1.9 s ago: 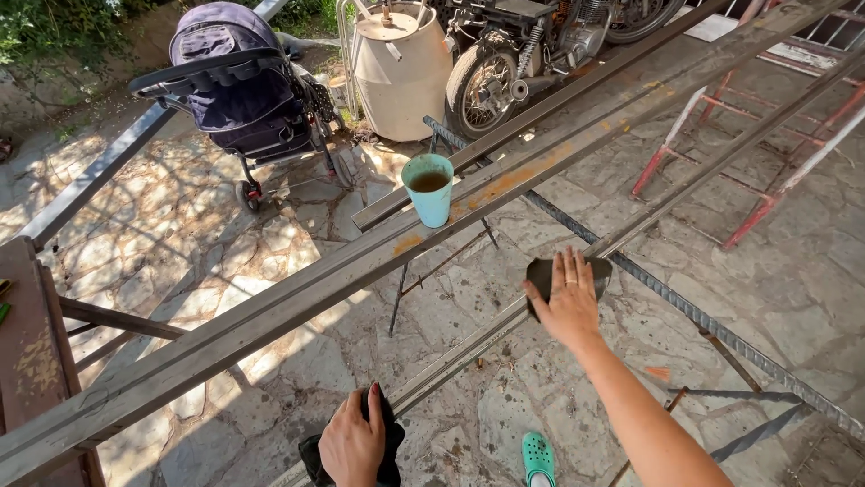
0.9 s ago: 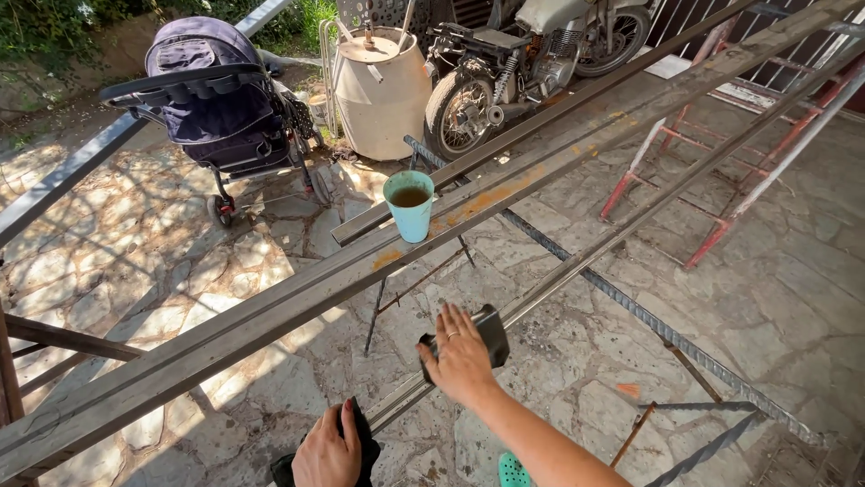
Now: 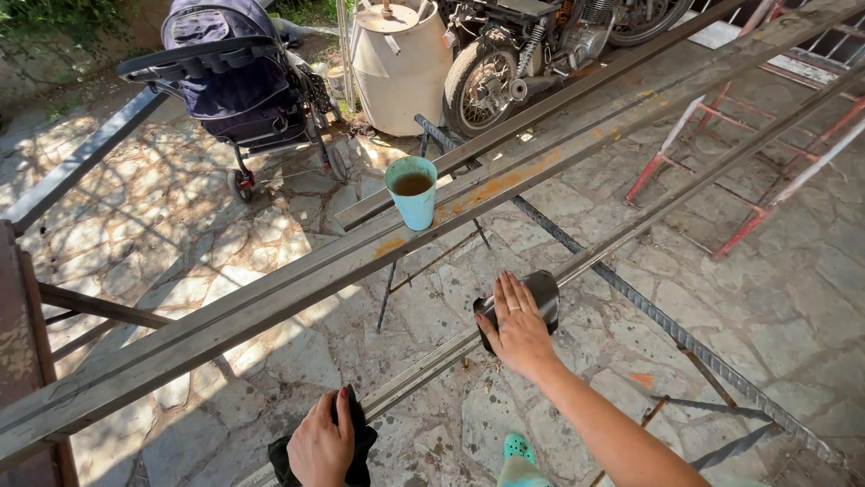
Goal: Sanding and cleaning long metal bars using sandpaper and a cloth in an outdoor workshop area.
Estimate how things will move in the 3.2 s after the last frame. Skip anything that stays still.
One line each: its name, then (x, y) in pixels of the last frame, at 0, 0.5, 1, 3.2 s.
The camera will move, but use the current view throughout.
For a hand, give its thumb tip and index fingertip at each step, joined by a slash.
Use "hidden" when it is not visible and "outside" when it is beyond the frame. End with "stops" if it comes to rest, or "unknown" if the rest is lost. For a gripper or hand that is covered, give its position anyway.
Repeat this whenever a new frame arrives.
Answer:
dark sandpaper sheet: (519, 307) (534, 296) (528, 293) (557, 285)
right hand: (474, 316)/(495, 279) (493, 303)/(516, 265) (486, 301)/(510, 269) (499, 297)/(541, 259)

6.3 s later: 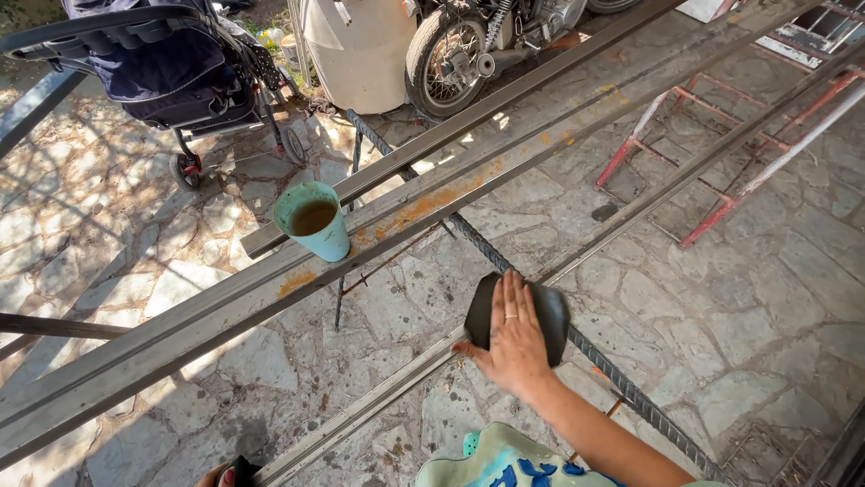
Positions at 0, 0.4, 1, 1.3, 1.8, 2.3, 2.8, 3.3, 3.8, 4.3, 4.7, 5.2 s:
dark sandpaper sheet: (516, 318) (499, 323) (482, 326) (482, 313) (428, 391) (450, 348) (370, 410) (333, 481) (331, 446) (321, 445) (343, 423) outside
black cloth rag: hidden (244, 475) outside outside outside outside stops
right hand: (451, 346)/(498, 280) (443, 369)/(486, 296) (418, 347)/(470, 285) (430, 337)/(479, 282) (372, 447)/(414, 357) (404, 387)/(442, 323) (318, 456)/(330, 381) outside/(308, 451) outside/(328, 414) outside/(286, 425) (286, 469)/(323, 388) outside/(236, 467)

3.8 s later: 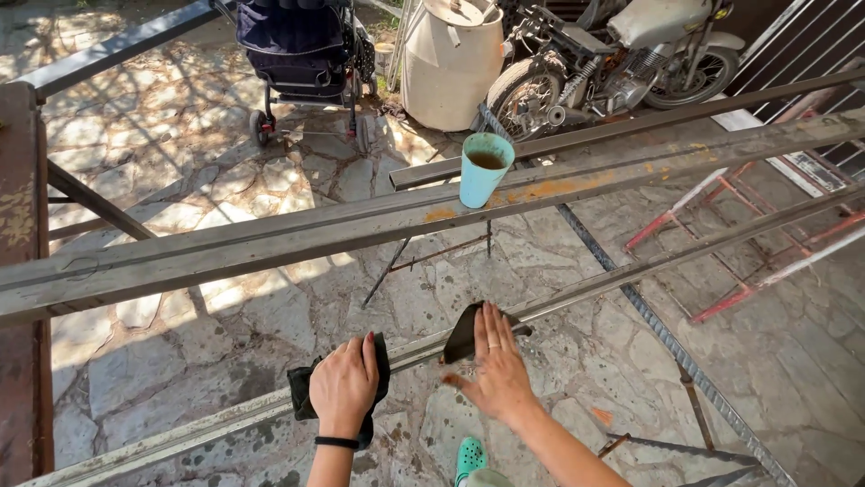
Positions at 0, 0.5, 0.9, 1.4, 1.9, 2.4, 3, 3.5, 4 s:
dark sandpaper sheet: (482, 333) (475, 329) (482, 325) (445, 350) (469, 351) (520, 321) (579, 288) (538, 318) (716, 285)
black cloth rag: (343, 386) (342, 384) (343, 383) (343, 383) (343, 387) (341, 385) (333, 387) (332, 383) (517, 321)
left hand: (371, 338)/(363, 363) (368, 338)/(363, 362) (367, 339)/(363, 364) (365, 340)/(362, 362) (363, 341)/(360, 370) (380, 357)/(354, 327) (370, 401)/(336, 354) (372, 399)/(334, 363) (561, 337)/(518, 290)
right hand: (439, 375)/(479, 310) (416, 363)/(458, 302) (427, 349)/(465, 296) (385, 391)/(419, 319) (425, 395)/(460, 326) (487, 353)/(519, 299) (523, 297)/(562, 257) (489, 361)/(513, 289) (710, 282)/(706, 280)

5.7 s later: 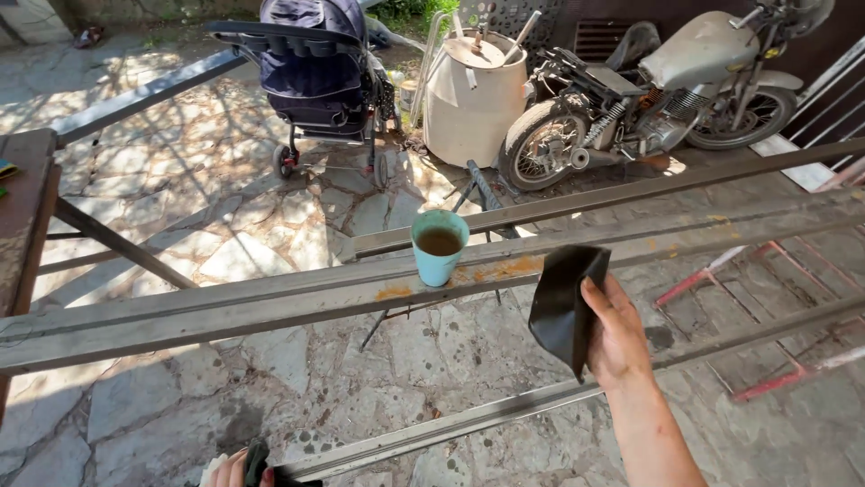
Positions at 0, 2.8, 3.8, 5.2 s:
dark sandpaper sheet: (568, 306) (501, 316) (643, 398) (623, 383)
black cloth rag: (259, 468) outside (464, 428) (462, 430)
left hand: (270, 452)/(252, 444) outside (460, 405)/(445, 407) (475, 404)/(455, 407)
right hand: (588, 282)/(578, 261) (575, 268)/(536, 248) (611, 429)/(626, 364) (569, 377)/(623, 342)

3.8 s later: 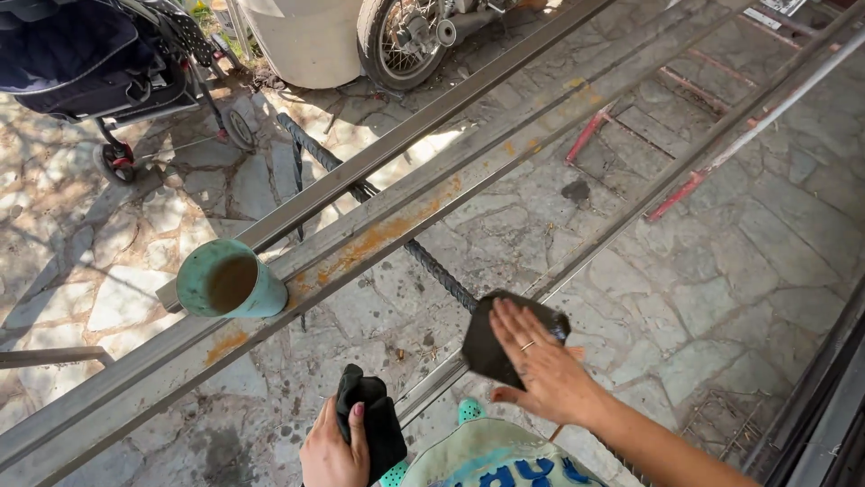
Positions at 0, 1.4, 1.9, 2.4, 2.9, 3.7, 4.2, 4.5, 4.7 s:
dark sandpaper sheet: (514, 338) (495, 326) (541, 291) (503, 341) (553, 278) (551, 274) (604, 238) (597, 256) (581, 244)
right hand: (488, 385)/(493, 305) (443, 342)/(487, 281) (480, 329)/(531, 270) (453, 391)/(482, 304) (506, 327)/(543, 258) (499, 303)/(538, 242) (540, 266)/(589, 221) (566, 305)/(591, 239) (524, 294)/(561, 236)

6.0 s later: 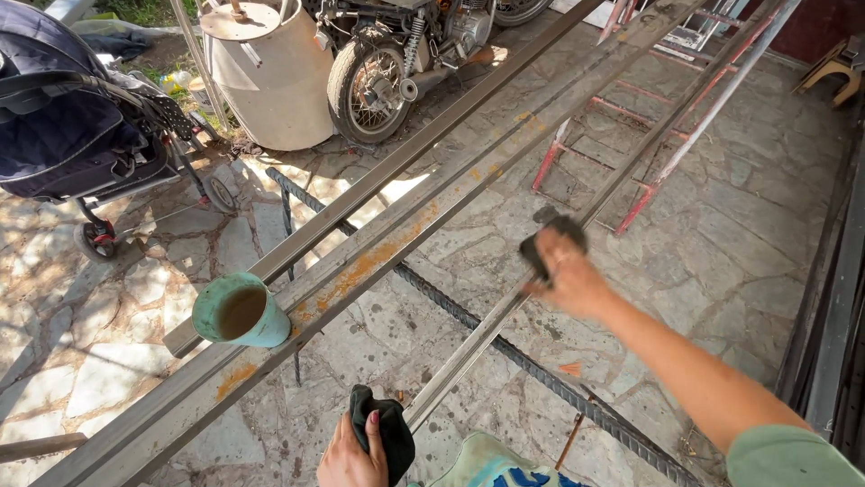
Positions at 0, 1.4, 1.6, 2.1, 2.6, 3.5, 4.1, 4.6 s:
dark sandpaper sheet: (553, 248) (514, 289) (517, 318) (558, 243) (590, 216) (560, 264) (544, 261) (563, 238)
black cloth rag: (380, 432) (380, 433) (380, 430) (376, 425) (370, 421) (370, 410) (372, 421) (385, 424)
left hand: (375, 414)/(363, 420) (373, 413)/(361, 423) (374, 412)/(360, 416) (370, 411)/(362, 424) (358, 417)/(354, 426) (356, 389)/(352, 399) (363, 411)/(355, 423) (379, 401)/(365, 416)
right hand: (530, 292)/(537, 239) (472, 345)/(496, 275) (486, 379)/(493, 298) (522, 291)/(540, 232) (546, 265)/(567, 215) (522, 318)/(521, 252) (509, 317)/(521, 253) (519, 267)/(543, 218)

